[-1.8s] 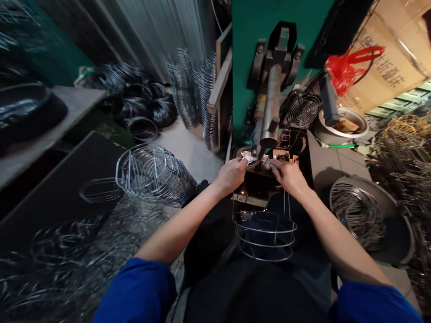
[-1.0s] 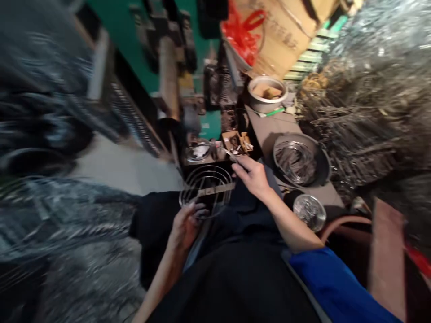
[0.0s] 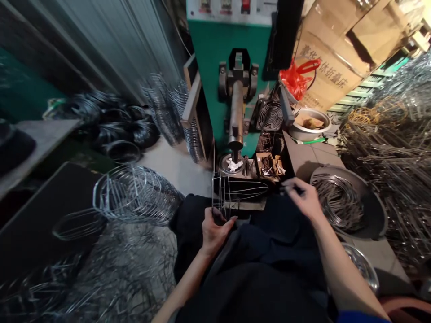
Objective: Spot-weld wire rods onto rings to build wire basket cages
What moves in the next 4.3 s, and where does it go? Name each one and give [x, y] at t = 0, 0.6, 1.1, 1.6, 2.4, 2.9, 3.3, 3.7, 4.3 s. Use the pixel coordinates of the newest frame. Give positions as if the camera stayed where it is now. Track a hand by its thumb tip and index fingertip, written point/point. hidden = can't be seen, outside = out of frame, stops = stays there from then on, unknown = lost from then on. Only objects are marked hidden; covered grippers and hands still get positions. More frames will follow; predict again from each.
wire basket cage with handles: [230, 195] [223, 187] [216, 176] [216, 173] [225, 210] [235, 236] [233, 224] [230, 198] [226, 186]
left hand: [233, 216]/[219, 216] [227, 207]/[212, 210] [223, 199]/[208, 201] [222, 192]/[207, 195] [228, 234]/[218, 229] [241, 276]/[245, 270] [220, 255]/[222, 237] [222, 204]/[217, 194] [221, 186]/[217, 181]
right hand: [290, 189]/[286, 188] [247, 181]/[241, 181] [241, 172]/[234, 172] [240, 166]/[239, 167] [326, 200]/[329, 200] [337, 267]/[341, 272] [346, 256]/[349, 261] [303, 202]/[300, 198] [249, 186]/[242, 184]

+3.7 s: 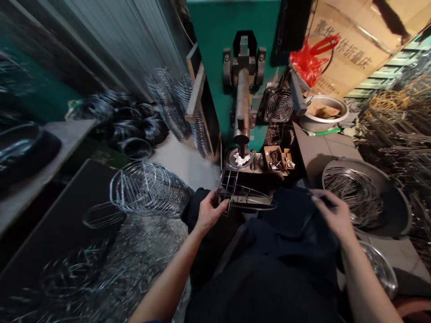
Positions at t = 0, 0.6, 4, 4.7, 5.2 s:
wire basket cage with handles: [237, 193] [233, 181] hidden hidden hidden
round wire basket cage: [133, 187] [133, 187] hidden hidden [232, 203]
left hand: [229, 199]/[224, 188] [228, 181]/[223, 176] unknown
right hand: [314, 198]/[311, 194] [256, 181]/[249, 179] [362, 201]/[364, 200] [344, 205]/[346, 203] [340, 206]/[341, 203]

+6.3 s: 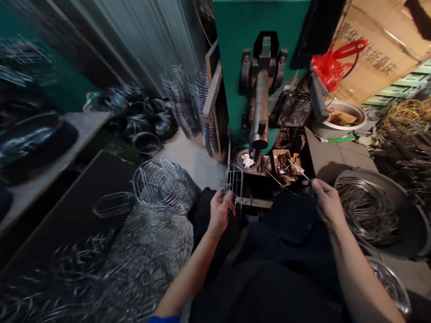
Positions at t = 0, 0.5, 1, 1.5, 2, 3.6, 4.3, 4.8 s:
round wire basket cage: [234, 187] [236, 185] [240, 171] [243, 170] [245, 166] [255, 171] [243, 180] [244, 178]
curved wire rod: [304, 181] [266, 185] [260, 175] [263, 170] [264, 167] [279, 171] [269, 186] [268, 183]
curved wire rod: hidden hidden hidden hidden hidden hidden [300, 167] [268, 173]
left hand: [232, 191]/[231, 186] [236, 188]/[233, 183] [240, 175]/[236, 172] [243, 171]/[239, 167] [245, 165]/[240, 162] [252, 168]/[244, 166] [240, 186]/[237, 181] [241, 183]/[238, 179]

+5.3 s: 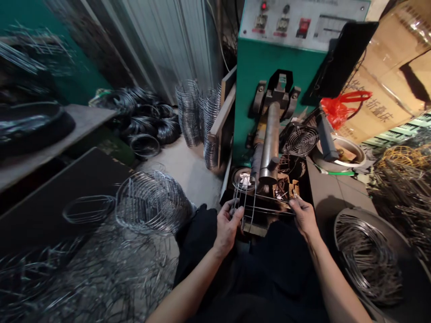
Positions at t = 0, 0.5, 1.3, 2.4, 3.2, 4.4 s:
round wire basket cage: [245, 205] [247, 203] [230, 265] [246, 203] [249, 204] [247, 195]
curved wire rod: [269, 212] [270, 209] [263, 273] [270, 197] [272, 197] hidden
curved wire rod: [271, 199] [271, 197] [264, 256] [270, 207] [272, 206] hidden
left hand: [242, 208]/[239, 201] [244, 203]/[240, 198] [227, 278]/[229, 253] [242, 200]/[240, 191] [245, 199]/[242, 190] [242, 190]/[241, 183]

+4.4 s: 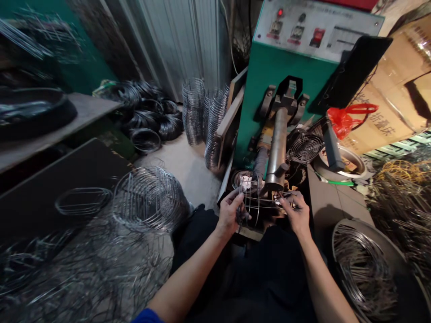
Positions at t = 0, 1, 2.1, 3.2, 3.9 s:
round wire basket cage: [249, 199] [259, 294] [257, 292] [259, 291] [261, 298]
right hand: [281, 199]/[286, 208] [298, 237]/[291, 238] [277, 215]/[272, 207] [272, 204]/[268, 206] [273, 205]/[269, 207]

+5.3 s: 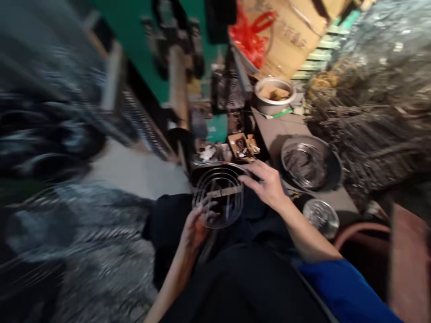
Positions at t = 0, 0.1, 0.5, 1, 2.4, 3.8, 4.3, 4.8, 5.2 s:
round wire basket cage: [218, 196] [216, 196] [215, 190] [204, 188] [178, 177] [173, 171] [199, 200] [215, 223] [196, 219]
left hand: [202, 210]/[207, 202] [208, 208]/[206, 199] [217, 204]/[204, 197] [212, 206]/[196, 203] [191, 191]/[175, 192] [191, 189]/[163, 182] [198, 221]/[187, 217] [220, 250]/[220, 246] [193, 216]/[193, 207]
right hand: [247, 177]/[245, 170] [272, 181]/[272, 173] [315, 222]/[315, 223] [321, 217]/[320, 220] [207, 169]/[200, 170] [225, 153]/[227, 153] unknown

